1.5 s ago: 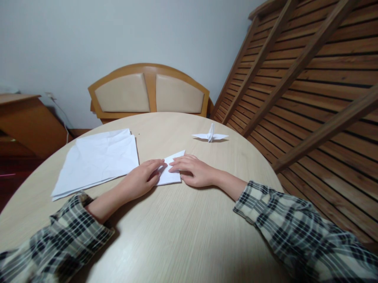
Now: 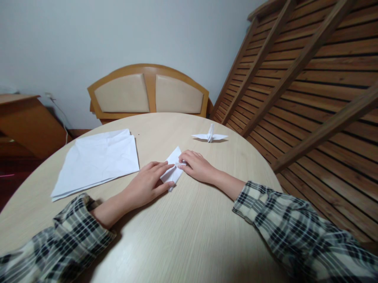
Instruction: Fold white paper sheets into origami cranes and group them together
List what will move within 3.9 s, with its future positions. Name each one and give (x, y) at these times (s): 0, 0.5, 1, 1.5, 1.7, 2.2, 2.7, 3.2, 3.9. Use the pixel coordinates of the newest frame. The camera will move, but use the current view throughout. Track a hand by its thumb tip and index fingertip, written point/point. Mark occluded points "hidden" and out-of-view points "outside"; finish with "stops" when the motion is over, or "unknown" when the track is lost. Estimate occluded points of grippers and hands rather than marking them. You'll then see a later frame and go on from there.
left hand: (172, 182)/(175, 166) (173, 186)/(177, 171) (177, 188)/(176, 172) (150, 166)/(155, 169) (153, 167)/(158, 171) (160, 173)/(165, 165) (166, 175)/(167, 174) (168, 176)/(166, 172) (173, 190)/(169, 169)
right hand: (179, 166)/(180, 164) (177, 169)/(180, 163) (182, 163)/(179, 164) (180, 168)/(176, 168) (181, 167)/(177, 168) (181, 167)/(177, 168) (179, 171)/(175, 171) (176, 176)/(172, 174) (174, 169)/(170, 167)

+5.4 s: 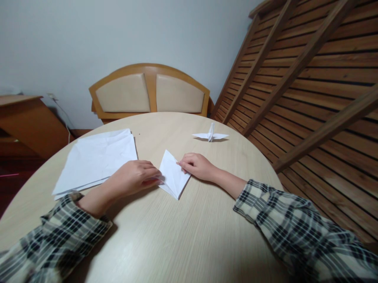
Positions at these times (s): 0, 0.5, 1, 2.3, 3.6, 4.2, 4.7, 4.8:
partly folded white origami paper: (173, 175) (172, 174) (171, 171) (171, 167) (169, 173) stops
right hand: (177, 163)/(185, 173) (176, 165)/(173, 166) (176, 172)/(174, 167) (181, 161)/(182, 166) (173, 159)/(171, 163) (178, 155)/(174, 161) (176, 166)/(169, 158) (176, 165)/(168, 158)

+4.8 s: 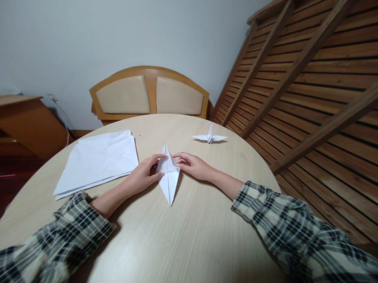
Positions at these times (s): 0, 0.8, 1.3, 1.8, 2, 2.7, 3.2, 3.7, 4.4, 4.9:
partly folded white origami paper: (169, 174) (169, 175) (169, 175) (169, 173) (171, 170) (174, 166) (172, 166) (173, 171) stops
left hand: (163, 172)/(167, 159) (164, 173)/(166, 158) (165, 170)/(166, 166) (171, 177)/(170, 168) (165, 175)/(171, 170) (172, 176)/(171, 168) (167, 173)/(168, 171) (167, 175)/(171, 173) (170, 179)/(176, 177) (169, 179)/(170, 175)
right hand: (176, 166)/(169, 159) (174, 173)/(169, 157) (174, 172)/(168, 160) (174, 170)/(172, 164) (176, 168)/(176, 166) (185, 167)/(182, 167) (179, 173)/(174, 170) (179, 170)/(177, 172) (181, 172)/(176, 173) (182, 168)/(178, 169)

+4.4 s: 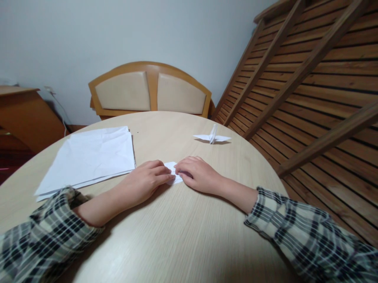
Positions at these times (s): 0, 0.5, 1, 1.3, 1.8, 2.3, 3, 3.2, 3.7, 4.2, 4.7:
left hand: (169, 181)/(175, 179) (168, 181)/(169, 177) (168, 186)/(171, 174) (161, 179)/(172, 171) (165, 176)/(170, 169) (161, 173)/(170, 169) (165, 177)/(169, 173) (160, 177)/(170, 174) (159, 176)/(168, 171) (157, 169)/(162, 171) (163, 172)/(163, 174)

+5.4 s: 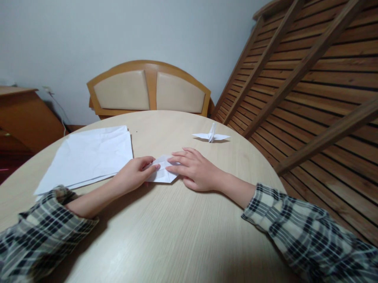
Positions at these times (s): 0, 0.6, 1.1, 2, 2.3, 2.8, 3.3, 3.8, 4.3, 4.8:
partly folded white origami paper: (164, 169) (164, 170) (167, 165) (168, 166) (168, 166) (170, 165) (168, 167) (171, 163) (169, 168) (170, 170)
left hand: (161, 165)/(155, 174) (156, 166)/(149, 162) (160, 168)/(156, 165) (162, 173)/(159, 172) (160, 173)/(168, 173) (163, 176)/(170, 173) (160, 174)/(161, 170) (160, 174)/(165, 169) (158, 175)/(170, 169) (167, 178)/(172, 172)
right hand: (182, 178)/(167, 170) (180, 175)/(169, 173) (179, 171)/(172, 169) (176, 169)/(174, 169) (179, 168)/(174, 169) (183, 169)/(173, 168) (180, 168)/(175, 170) (176, 178)/(168, 179) (175, 176)/(173, 173) (173, 172)/(174, 173)

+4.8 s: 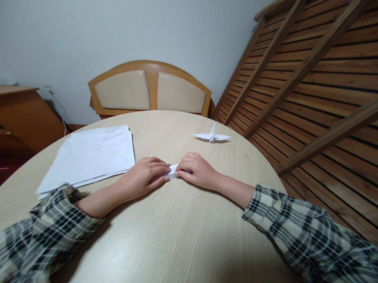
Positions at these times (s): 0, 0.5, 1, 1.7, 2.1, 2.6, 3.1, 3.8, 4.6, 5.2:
partly folded white origami paper: (172, 171) (172, 171) (174, 170) (174, 171) (173, 171) (170, 172) (171, 170) (164, 178) (161, 178) (161, 167)
left hand: (169, 179)/(174, 172) (166, 176)/(175, 171) (166, 176)/(174, 172) (170, 179)/(174, 176) (168, 178)/(173, 176) (163, 169)/(169, 169) (168, 169)/(164, 174) (171, 165)/(172, 171) (172, 177)/(174, 176) (165, 159)/(165, 163)
right hand: (175, 172)/(176, 173) (178, 173)/(176, 174) (178, 176)/(176, 176) (176, 177)/(177, 174) (177, 175)/(179, 174) (174, 171)/(173, 165) (175, 166)/(173, 165) (176, 171)/(170, 166) (179, 169)/(169, 162) (183, 160)/(169, 150)

